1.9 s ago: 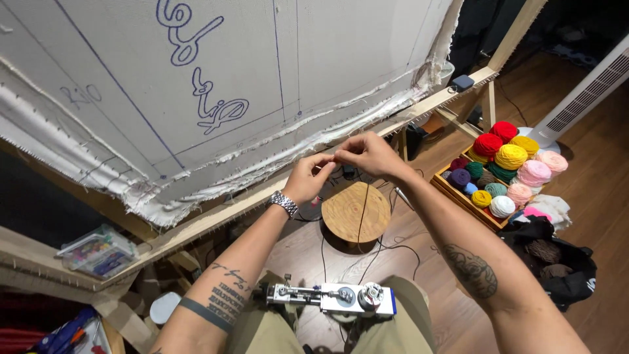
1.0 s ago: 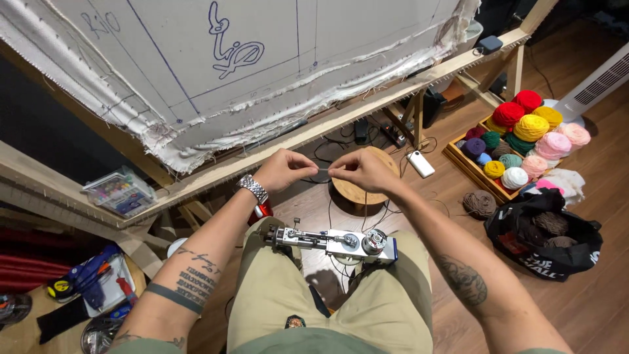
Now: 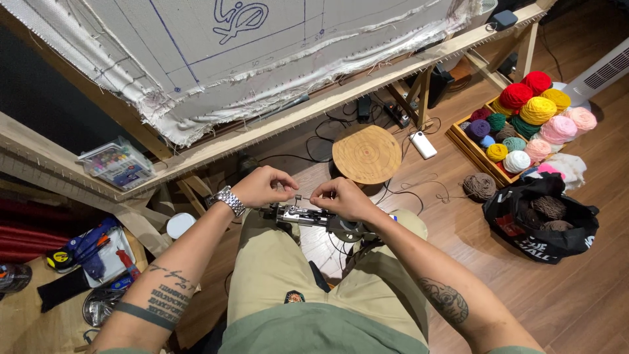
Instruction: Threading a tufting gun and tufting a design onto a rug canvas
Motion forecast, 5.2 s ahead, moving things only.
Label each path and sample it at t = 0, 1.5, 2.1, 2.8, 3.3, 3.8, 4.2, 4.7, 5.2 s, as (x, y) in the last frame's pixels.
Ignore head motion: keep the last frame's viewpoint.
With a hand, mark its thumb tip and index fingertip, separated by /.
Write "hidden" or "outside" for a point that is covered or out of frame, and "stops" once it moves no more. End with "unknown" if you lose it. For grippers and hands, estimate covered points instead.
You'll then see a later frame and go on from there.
silver and blue tufting gun: (329, 220) (316, 220) stops
wire threader with red tassel: (303, 198) (277, 180) (261, 195) (256, 208) (263, 194) (270, 182) (262, 190) (267, 190) (256, 212)
strand of brown yarn: (313, 202) (288, 196) (282, 207) (284, 205) (285, 203) (290, 195) (286, 202) (286, 199) (261, 211)
left hand: (292, 198)/(296, 191) (242, 219)/(248, 211) (247, 219)/(252, 212) (253, 218)/(256, 206) (256, 205)/(262, 195) (267, 199)/(268, 189) (268, 200)/(271, 186) (266, 196)/(270, 191) (251, 214)/(253, 211)
right hand: (312, 202)/(310, 201) (275, 177)/(277, 165) (264, 197)/(259, 194) (258, 211)/(260, 210) (261, 196)/(266, 193) (280, 187)/(278, 184) (270, 196)/(264, 193) (270, 189)/(263, 186) (262, 206)/(265, 206)

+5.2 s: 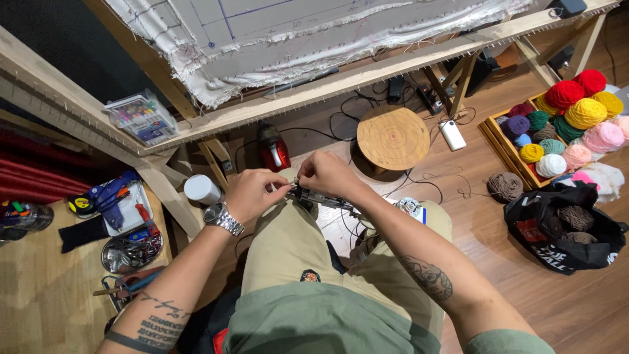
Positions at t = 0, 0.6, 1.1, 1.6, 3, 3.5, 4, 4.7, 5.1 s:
wire threader with red tassel: (290, 187) (280, 194) (269, 185) (244, 190) (312, 93) (345, 64) (397, 10) (386, 28) (386, 28)
strand of brown yarn: (295, 187) (287, 188) (277, 186) (266, 188) hidden hidden hidden hidden hidden
left hand: (285, 188)/(287, 186) (275, 197)/(274, 192) (267, 188)/(268, 186) (236, 194)/(238, 192) (298, 105)/(300, 96) (311, 87)/(312, 79) (308, 85)/(310, 83) (305, 110)/(309, 109) (295, 207)/(301, 181)
right hand: (297, 182)/(299, 182) (293, 183)/(295, 183) (295, 185)/(291, 178) (293, 183)/(295, 183) (305, 71)/(305, 69) outside outside (396, 13)/(404, 5) (436, 183)/(416, 175)

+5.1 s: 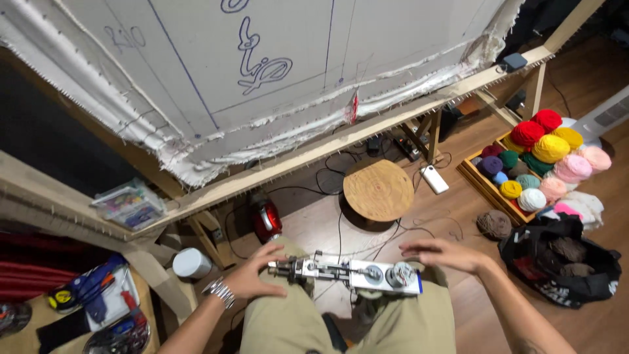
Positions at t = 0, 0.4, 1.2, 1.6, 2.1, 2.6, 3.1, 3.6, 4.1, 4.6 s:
silver and blue tufting gun: (349, 273) (354, 269) (364, 87) outside outside outside outside outside outside outside
strand of brown yarn: hidden hidden (269, 32) (269, 32) (269, 32) (269, 32) (484, 22) outside outside outside
left hand: (284, 293)/(289, 260) (301, 291)/(299, 270) (276, 69)/(283, 69) outside outside unknown
right hand: (417, 256)/(399, 244) (405, 316)/(409, 276) (421, 93)/(429, 83) outside unknown

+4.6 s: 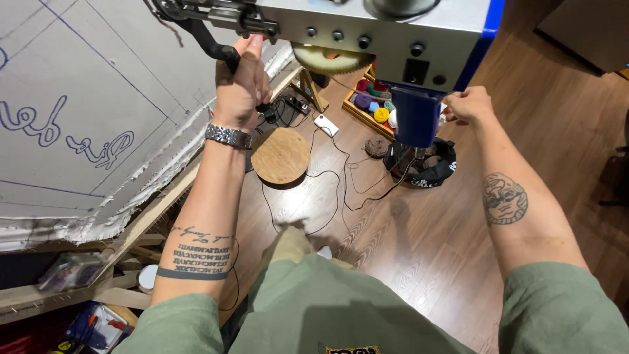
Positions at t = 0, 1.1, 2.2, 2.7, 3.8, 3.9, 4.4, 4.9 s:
silver and blue tufting gun: (354, 34) (362, 31) (285, 7) outside outside outside outside outside
strand of brown yarn: (444, 98) (449, 103) (388, 62) outside stops
left hand: (260, 36)/(271, 51) (283, 54)/(286, 53) (215, 33)/(224, 29) (111, 11)/(118, 5) (51, 53)/(47, 52) (45, 52)/(39, 52) outside outside
right hand: (450, 102)/(446, 107) (450, 108)/(449, 114) (383, 75)/(383, 64) (257, 58)/(258, 47) outside/(141, 3) outside outside outside

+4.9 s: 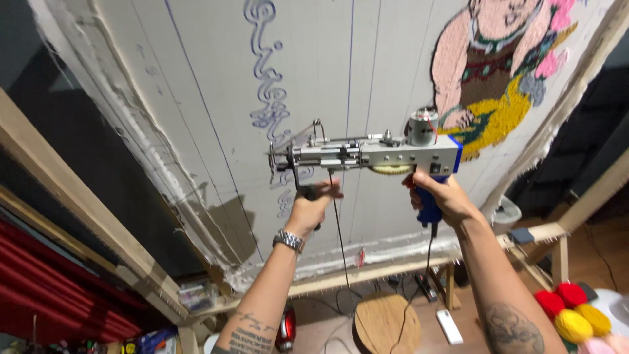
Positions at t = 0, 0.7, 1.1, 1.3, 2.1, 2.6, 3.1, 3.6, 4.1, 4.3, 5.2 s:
silver and blue tufting gun: (374, 155) (377, 140) (386, 141) (392, 141) (409, 152) (404, 152) (380, 151) (379, 129) (372, 96) (361, 83) (332, 51)
left hand: (335, 194)/(338, 185) (345, 164)/(349, 164) (349, 155)/(359, 159) (357, 150)/(370, 155) (366, 162)/(381, 167) (360, 163)/(371, 163) (338, 165)/(348, 162) (338, 146)/(348, 147) (337, 116)/(344, 114) (327, 102)/(334, 101) (297, 67)/(305, 71)
right hand: (414, 176)/(413, 179) (415, 160)/(411, 165) (423, 160)/(425, 166) (435, 158)/(434, 162) (439, 178)/(441, 182) (443, 181)/(440, 179) (422, 178)/(419, 176) (422, 154)/(418, 152) (417, 116)/(414, 117) (409, 100)/(407, 103) (379, 71)/(371, 76)

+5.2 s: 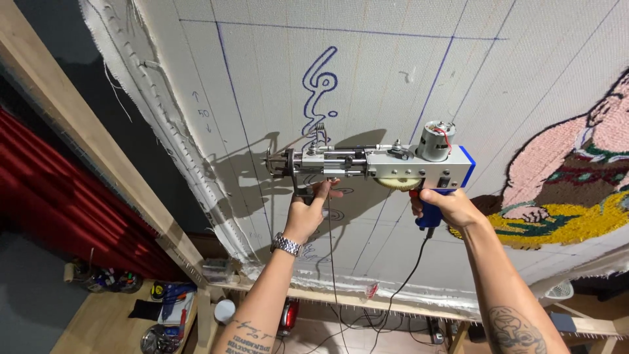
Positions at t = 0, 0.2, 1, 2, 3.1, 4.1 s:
silver and blue tufting gun: (375, 165) (380, 175) (357, 240) (364, 214) (340, 175) (336, 188)
left hand: (332, 182)/(339, 186) (338, 189)/(342, 199) (312, 254)/(320, 256) (329, 228)/(329, 226) (306, 197)/(304, 193) (301, 208)/(297, 202)
right hand: (422, 197)/(414, 194) (423, 204)/(414, 198) (395, 276)/(389, 270) (407, 246)/(400, 241) (379, 213)/(376, 208) (367, 221)/(368, 214)

